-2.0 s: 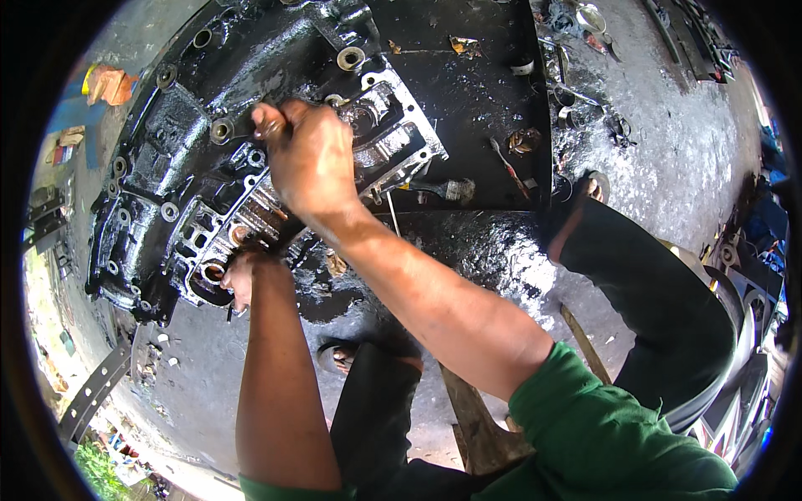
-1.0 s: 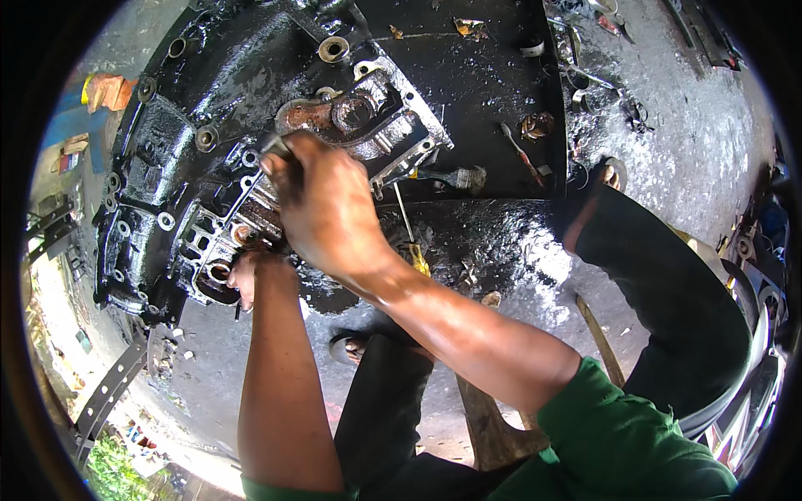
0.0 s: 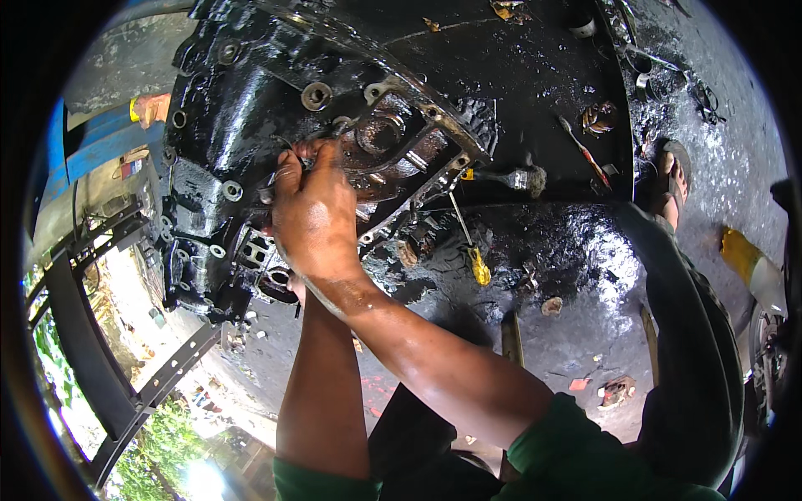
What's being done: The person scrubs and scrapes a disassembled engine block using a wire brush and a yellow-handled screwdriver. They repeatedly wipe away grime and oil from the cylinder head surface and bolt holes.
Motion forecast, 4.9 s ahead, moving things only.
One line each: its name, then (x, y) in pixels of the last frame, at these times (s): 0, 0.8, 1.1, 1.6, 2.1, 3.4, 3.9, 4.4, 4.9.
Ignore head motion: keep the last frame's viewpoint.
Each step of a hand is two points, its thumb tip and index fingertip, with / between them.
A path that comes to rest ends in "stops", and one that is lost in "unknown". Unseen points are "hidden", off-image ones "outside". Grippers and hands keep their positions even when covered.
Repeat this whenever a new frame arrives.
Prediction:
small metal wire brush: (305, 155) (304, 158) (281, 183) (297, 168) (277, 186) hidden hidden hidden hidden
right hand: (291, 156)/(312, 145) (286, 162)/(304, 150) (274, 181)/(295, 153) (278, 169)/(299, 150) (272, 183)/(292, 159) (271, 168)/(287, 171) (275, 157)/(294, 161) (278, 153)/(297, 160) (282, 151)/(304, 158)

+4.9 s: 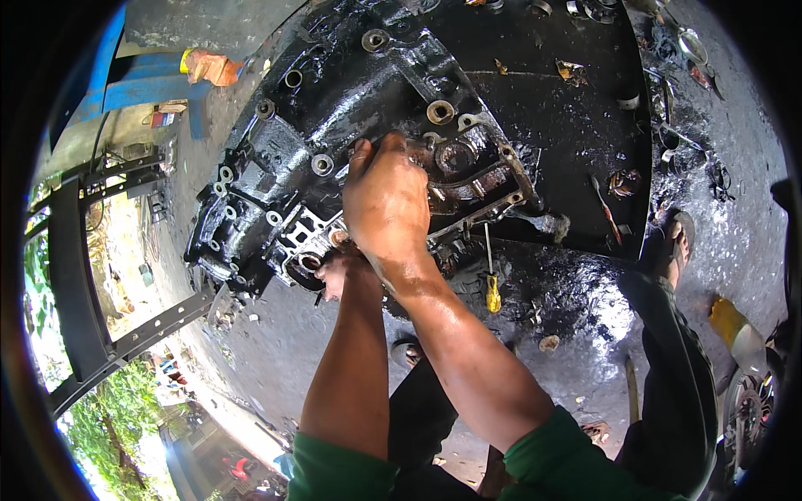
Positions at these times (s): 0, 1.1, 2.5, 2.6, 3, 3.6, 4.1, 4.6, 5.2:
black oily engine cylinder head cover: (351, 157) (350, 155) (355, 158) (360, 156) (376, 161) (370, 161) (371, 160) (369, 153) (366, 155)
yellow-handled cleaning brush: (538, 222) (538, 222) (538, 222) (538, 222) (588, 190) (568, 219) (228, 289) (271, 232) (258, 210)
left hand: (371, 260)/(339, 251) (320, 253)/(337, 266) (313, 264)/(330, 274) (313, 267)/(331, 277) (328, 273)/(346, 289) (333, 267)/(352, 285) stops
right hand: (367, 144)/(380, 157) (377, 138)/(386, 148) (543, 223)/(552, 207) (523, 219)/(528, 205) (580, 199)/(589, 183) (573, 199)/(582, 195) (404, 171)/(386, 158) (429, 150)/(401, 115) (424, 128)/(390, 108)

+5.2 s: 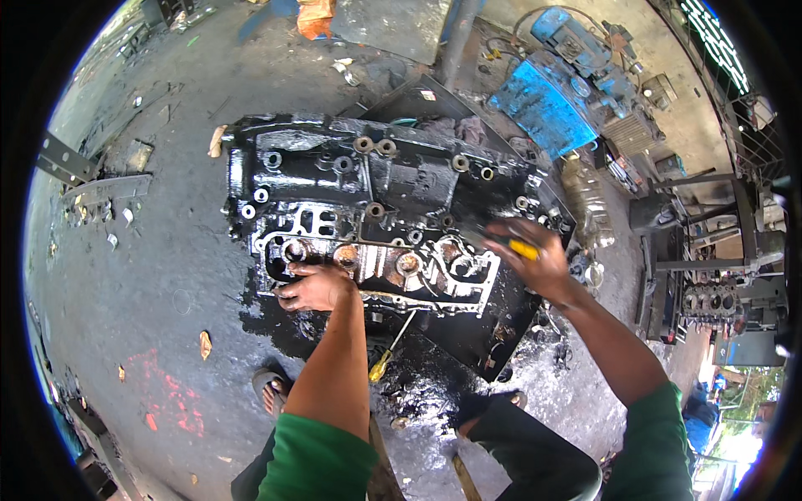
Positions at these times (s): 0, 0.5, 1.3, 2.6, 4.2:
yellow-handled cleaning brush: (504, 240) (491, 225) (507, 198) (514, 251) (561, 176)
right hand: (495, 250)/(487, 226) (480, 237)/(485, 216) (488, 208)/(496, 198) (505, 253)/(498, 239) (540, 184)/(547, 172)

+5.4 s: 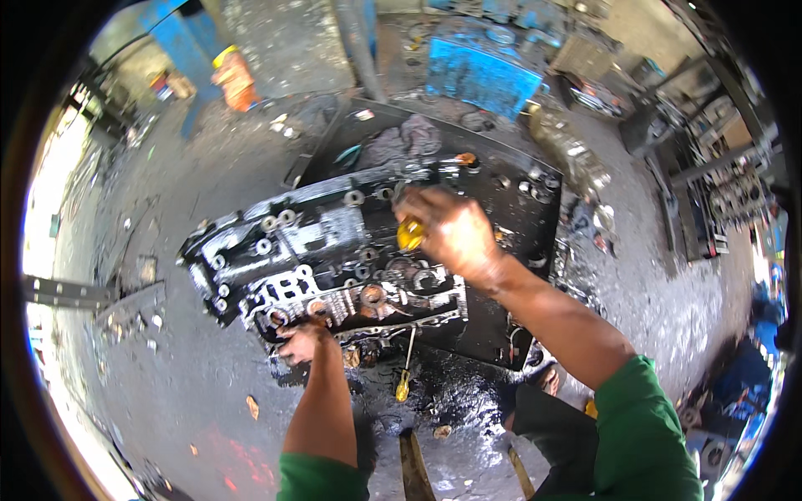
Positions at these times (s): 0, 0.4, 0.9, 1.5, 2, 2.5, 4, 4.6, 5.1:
yellow-handled cleaning brush: (409, 220) (391, 265) (367, 262) (530, 332) (511, 326) (499, 205) (458, 163) (445, 166) (500, 141)
right hand: (416, 236)/(405, 211) (395, 272)/(378, 256) (360, 269)/(348, 252) (521, 317)/(524, 311) (498, 324)/(497, 319) (480, 211)/(477, 188) (428, 182)/(447, 160) (421, 179)/(439, 166) (452, 148)/(471, 144)

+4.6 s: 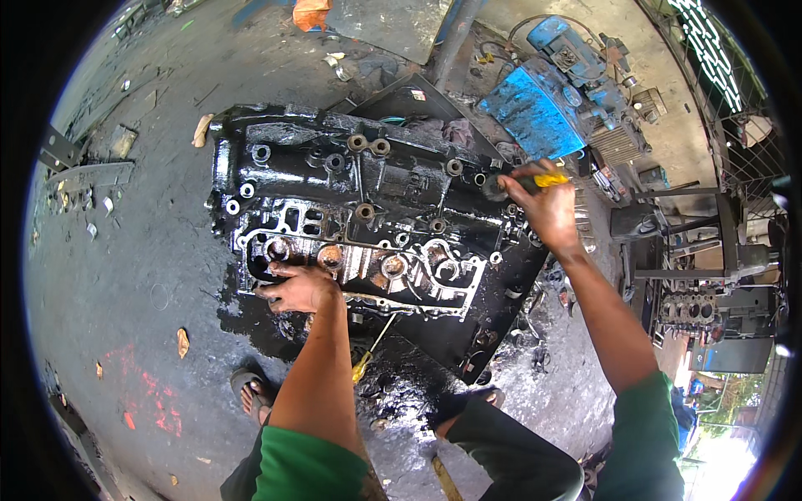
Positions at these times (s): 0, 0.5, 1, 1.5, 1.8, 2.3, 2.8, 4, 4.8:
yellow-handled cleaning brush: (526, 183) (583, 189) (572, 196) (523, 183) (542, 184) (528, 170) (515, 161) (502, 185) (473, 194)
right hand: (503, 182)/(518, 180) (545, 173)/(557, 177) (548, 182)/(562, 185) (499, 188)/(513, 178) (520, 186)/(533, 175) (498, 165)/(510, 172) (505, 156)/(526, 160) (479, 188)/(496, 179) (454, 178)/(470, 183)

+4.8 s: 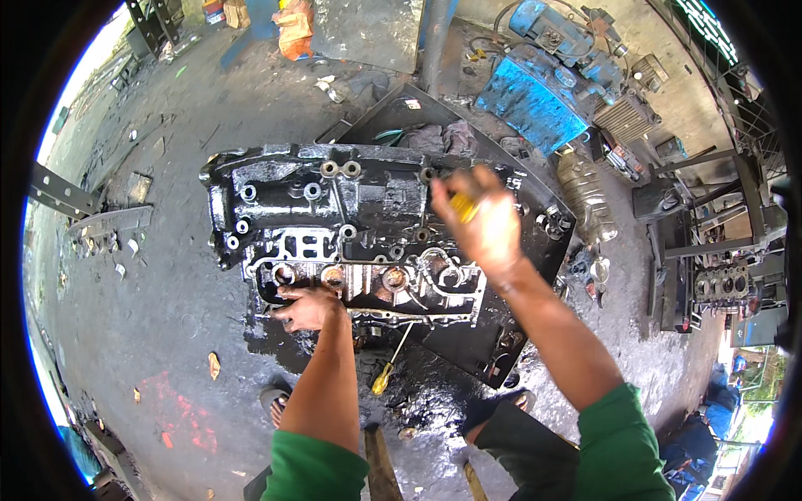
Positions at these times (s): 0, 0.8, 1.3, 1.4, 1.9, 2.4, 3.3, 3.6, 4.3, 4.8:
yellow-handled cleaning brush: (456, 198) (482, 173) (472, 166) (481, 159) (510, 234) (504, 244) (489, 355) (470, 340) (449, 147) (449, 204)
right hand: (433, 186)/(452, 187) (463, 182)/(468, 169) (458, 174)/(467, 162) (463, 168)/(472, 157) (492, 222)/(497, 210) (495, 243)/(502, 232) (471, 343)/(477, 339) (458, 335)/(453, 332) (421, 150)/(437, 148) (418, 194)/(423, 185)

